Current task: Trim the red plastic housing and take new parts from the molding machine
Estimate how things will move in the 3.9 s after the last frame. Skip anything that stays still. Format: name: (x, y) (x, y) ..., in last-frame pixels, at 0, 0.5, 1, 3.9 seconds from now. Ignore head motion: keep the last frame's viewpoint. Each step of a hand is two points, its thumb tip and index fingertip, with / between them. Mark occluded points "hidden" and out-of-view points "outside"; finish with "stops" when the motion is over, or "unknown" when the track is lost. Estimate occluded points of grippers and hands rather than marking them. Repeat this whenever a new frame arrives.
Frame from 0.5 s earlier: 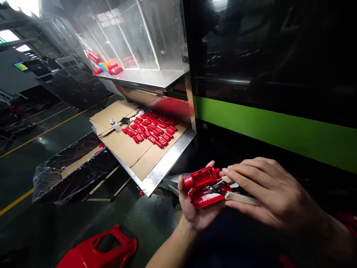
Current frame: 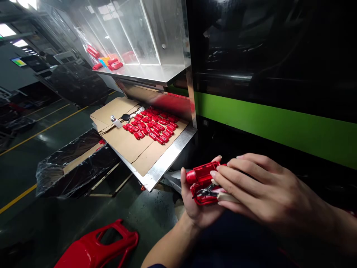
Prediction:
red plastic housing: (204, 183) (204, 184) (205, 183) (192, 173)
white-handled cutting pliers: (218, 194) (215, 194) (217, 192) (266, 156)
left hand: (185, 168)/(218, 158) (185, 168)/(218, 160) (187, 167)/(219, 159) (165, 171)/(191, 152)
right hand: (223, 194)/(215, 177) (219, 195)/(212, 177) (221, 193)/(215, 178) (258, 163)/(258, 150)

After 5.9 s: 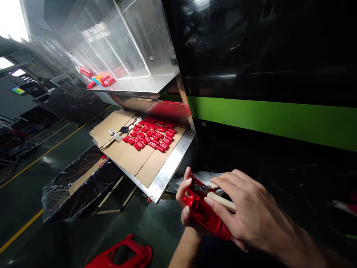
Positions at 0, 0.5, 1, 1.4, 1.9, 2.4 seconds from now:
red plastic housing: hidden (206, 207) (219, 212) (228, 216) (186, 185) (165, 174)
white-handled cutting pliers: (215, 195) (226, 188) (219, 183) (238, 192) (285, 160) hidden
right hand: (212, 195)/(209, 186) (219, 191)/(221, 181) (216, 179)/(214, 178) (227, 193)/(226, 192) (276, 160)/(282, 153) unknown

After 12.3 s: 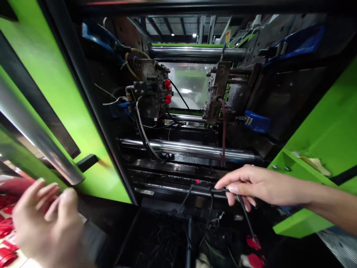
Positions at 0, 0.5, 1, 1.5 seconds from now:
black plastic runner: (237, 197) (220, 208) (214, 207) (194, 198)
right hand: (226, 190)/(215, 189) (218, 201)/(214, 198) (213, 204)/(209, 203) (197, 192)/(194, 191)

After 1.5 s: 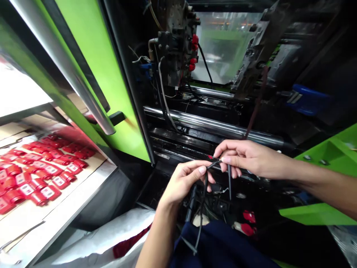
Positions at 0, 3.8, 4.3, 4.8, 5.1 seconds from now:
red plastic housing: (195, 42) hidden hidden hidden (209, 157)
left hand: (207, 168)/(215, 164) (98, 102)/(92, 109) (97, 104)/(92, 110) (100, 103)/(95, 108) (108, 112)/(94, 107)

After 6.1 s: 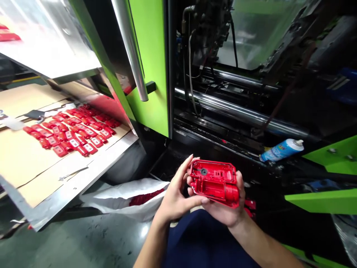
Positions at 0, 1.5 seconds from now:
red plastic housing: (215, 181) (143, 178)
left hand: (208, 202)/(192, 158) (133, 208)/(132, 166)
right hand: (239, 170)/(198, 169) (261, 204)/(192, 180)

